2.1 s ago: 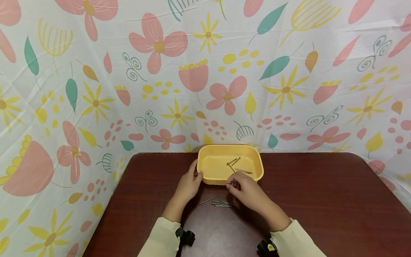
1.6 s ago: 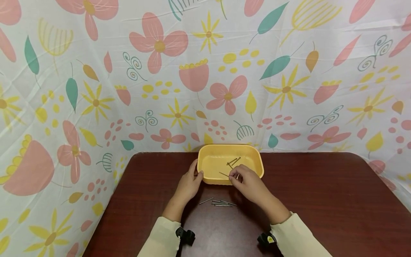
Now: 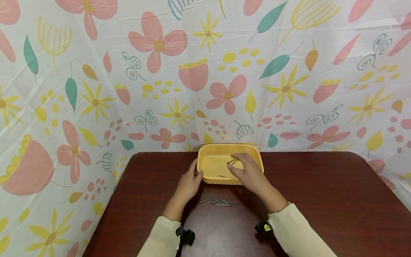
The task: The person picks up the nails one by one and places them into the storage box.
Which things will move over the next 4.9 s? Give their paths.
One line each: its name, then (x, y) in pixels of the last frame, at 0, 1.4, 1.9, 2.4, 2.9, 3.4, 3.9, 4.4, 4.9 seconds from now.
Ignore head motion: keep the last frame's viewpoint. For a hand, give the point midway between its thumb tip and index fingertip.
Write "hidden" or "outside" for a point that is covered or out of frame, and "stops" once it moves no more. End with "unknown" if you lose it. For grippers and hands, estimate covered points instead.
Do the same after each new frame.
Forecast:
right hand: (236, 161) (252, 163) (260, 162) (266, 160) (268, 163) stops

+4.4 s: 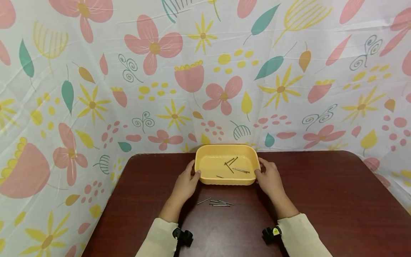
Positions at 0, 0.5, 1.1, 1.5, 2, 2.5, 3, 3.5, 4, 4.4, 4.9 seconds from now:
left hand: (204, 165) (203, 165) (203, 174) (205, 183) (210, 195) (209, 200) (204, 203) (202, 206) stops

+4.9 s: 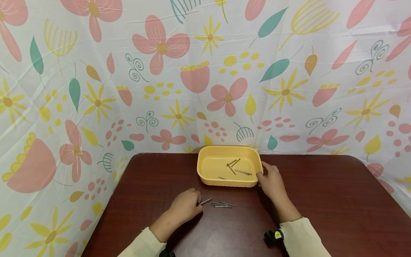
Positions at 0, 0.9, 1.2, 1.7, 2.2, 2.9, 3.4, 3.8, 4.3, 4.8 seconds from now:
metal nail: (205, 202) (205, 187) (209, 179) (208, 175) (208, 166) (207, 177) stops
left hand: (204, 207) (207, 192) (209, 186) (210, 177) (210, 168) (214, 159) (215, 163) (215, 166) (217, 174) (220, 189)

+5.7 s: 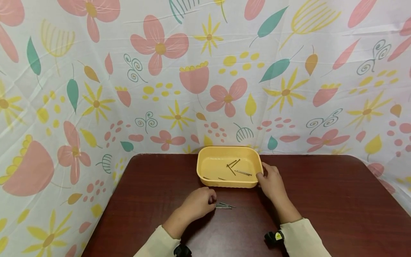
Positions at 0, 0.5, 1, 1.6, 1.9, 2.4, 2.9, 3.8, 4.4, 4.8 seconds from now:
metal nail: hidden (220, 205) (220, 206) (222, 206) (222, 207) (222, 206) (221, 206) (220, 200) (220, 193) (218, 187)
left hand: (221, 204) (220, 207) (220, 207) (220, 207) (221, 207) (220, 206) (221, 205) (221, 200) (221, 195) (219, 190)

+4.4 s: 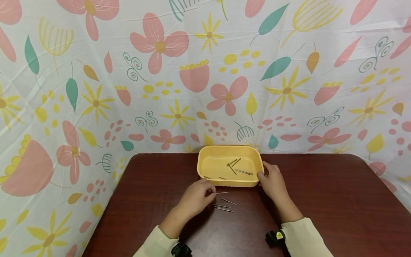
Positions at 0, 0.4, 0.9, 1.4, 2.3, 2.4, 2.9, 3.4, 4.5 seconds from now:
metal nail: (221, 193) (219, 187) (219, 176) (219, 171) (213, 166) (215, 177) stops
left hand: (221, 194) (220, 189) (219, 180) (220, 175) (216, 167) (216, 163) (217, 162) (219, 165) (229, 182)

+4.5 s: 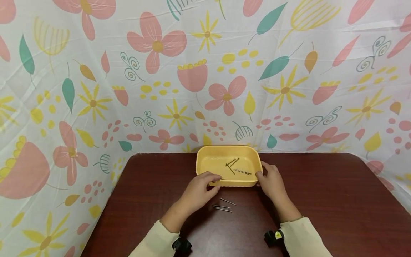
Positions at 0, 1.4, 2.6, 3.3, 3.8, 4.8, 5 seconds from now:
left hand: (228, 182) (230, 197) (226, 202) (226, 202) (226, 201) (228, 197) (228, 195)

